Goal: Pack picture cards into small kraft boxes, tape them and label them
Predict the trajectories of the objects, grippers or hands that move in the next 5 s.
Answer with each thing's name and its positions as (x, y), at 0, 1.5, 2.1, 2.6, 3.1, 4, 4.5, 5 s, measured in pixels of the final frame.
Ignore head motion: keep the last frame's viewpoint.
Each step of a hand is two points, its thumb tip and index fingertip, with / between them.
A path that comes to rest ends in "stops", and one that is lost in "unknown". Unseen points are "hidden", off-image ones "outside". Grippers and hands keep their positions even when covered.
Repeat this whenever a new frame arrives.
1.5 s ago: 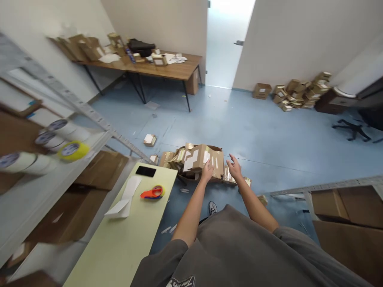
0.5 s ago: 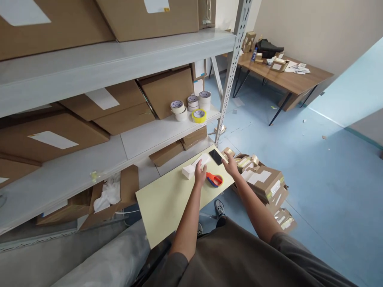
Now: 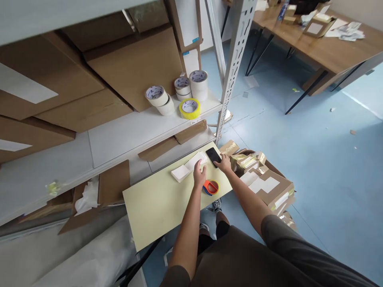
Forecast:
orange and blue tape dispenser: (210, 187) (206, 184) (211, 183) (186, 178) (169, 192) (164, 140) (159, 128) (165, 123)
left hand: (204, 166)/(202, 159) (186, 190)/(183, 182) (181, 202)/(180, 195) (153, 199)/(156, 188) (116, 235)/(126, 229) (95, 231)/(65, 222) (105, 229)/(88, 221) outside
right hand: (215, 162)/(220, 154) (205, 190)/(204, 183) (205, 191)/(208, 189) (184, 198)/(186, 185) (155, 228)/(160, 205) (155, 156)/(154, 146) (152, 137)/(149, 131) (104, 236)/(100, 219)

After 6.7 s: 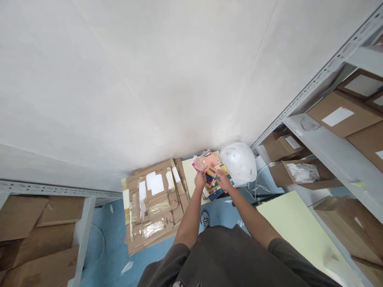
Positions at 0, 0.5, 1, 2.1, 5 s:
small pink picture card pack: (211, 175) (258, 179) outside outside (285, 193)
left hand: (205, 176)/(205, 172) (244, 177)/(242, 173) (339, 231)/(330, 218) (378, 257)/(374, 248) unknown
right hand: (217, 180)/(213, 172) (254, 180)/(252, 176) (370, 254)/(361, 242) outside (349, 251)/(351, 248)

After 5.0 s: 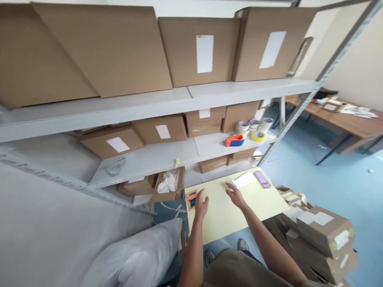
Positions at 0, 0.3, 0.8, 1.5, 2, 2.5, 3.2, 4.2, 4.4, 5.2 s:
orange and blue tape dispenser: (235, 141) (235, 141) (234, 139) (238, 147) (255, 184) (267, 195) (269, 199) stops
right hand: (227, 190)/(225, 184) (246, 177)/(244, 170) (240, 145)/(236, 138) (242, 152)/(239, 149) (259, 189)/(256, 188) (271, 201)/(267, 199) (236, 192)/(231, 186) (149, 272)/(146, 269) (155, 266)/(152, 265) (155, 264)/(152, 264)

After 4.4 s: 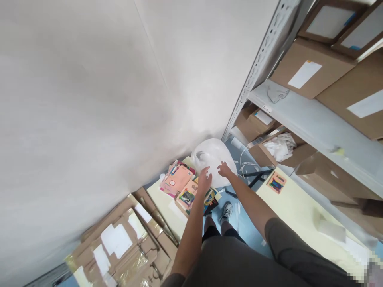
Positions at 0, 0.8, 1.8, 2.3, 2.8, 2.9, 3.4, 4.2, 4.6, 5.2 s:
white foam wrapping sheet: hidden hidden (218, 174) (219, 158) (224, 180) (235, 186) (349, 216) outside (344, 215) (286, 218)
left hand: (211, 174)/(210, 167) (206, 172)/(206, 166) (204, 171)/(203, 162) (204, 154)/(204, 156) (213, 171)/(208, 169) (223, 177)/(217, 172) (347, 214)/(340, 207) (366, 214)/(350, 196) (303, 191)/(293, 187) unknown
right hand: (220, 172)/(218, 169) (222, 171)/(220, 169) (229, 167)/(225, 160) (232, 168)/(231, 158) unknown

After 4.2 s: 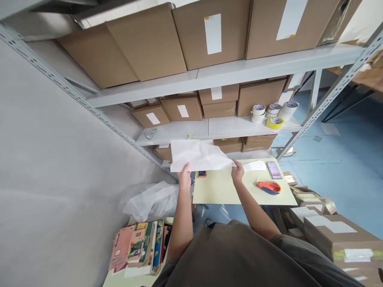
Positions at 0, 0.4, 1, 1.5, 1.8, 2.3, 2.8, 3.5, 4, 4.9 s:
small pink picture card pack: (202, 173) (202, 173) (202, 173) (202, 173) (202, 173) (202, 171) (198, 171) (209, 190) (209, 189) (215, 189)
white foam wrapping sheet: (200, 155) (210, 163) (225, 186) (229, 186) (226, 186) (224, 186) (224, 186) (224, 186) (224, 185) (225, 189)
left hand: (188, 162)/(183, 159) (189, 170)/(188, 172) unknown
right hand: (233, 165)/(231, 161) (243, 175)/(239, 168) (249, 199)/(246, 190) (235, 199)/(233, 189) (236, 196)/(232, 187) (208, 179)/(208, 172) (200, 179)/(200, 173) (213, 189)/(215, 185) (209, 200)/(209, 192) (218, 190)/(219, 190)

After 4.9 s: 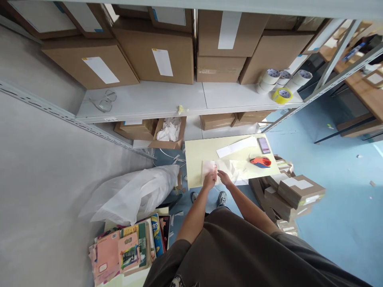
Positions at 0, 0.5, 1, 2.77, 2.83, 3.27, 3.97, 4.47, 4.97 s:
small pink picture card pack: (210, 171) (206, 170) (201, 168) (210, 170) (209, 170) (203, 167) (191, 152) stops
white foam wrapping sheet: (224, 171) (221, 170) (215, 169) (212, 172) (211, 172) (204, 168) (191, 153) (195, 155) (195, 155)
left hand: (215, 179)/(217, 176) (203, 179)/(203, 176) (203, 175)/(197, 170) (215, 178)/(215, 175) (212, 178)/(212, 175) (203, 170)/(200, 167) (190, 160)/(187, 155) (198, 168)/(193, 163) (207, 176)/(201, 171)
right hand: (216, 173)/(215, 171) (208, 177)/(207, 176) (203, 175)/(202, 174) (222, 175)/(221, 172) (220, 176)/(219, 173) (211, 168)/(209, 167) (201, 155)/(202, 153) (211, 158)/(208, 151) (220, 166)/(214, 158)

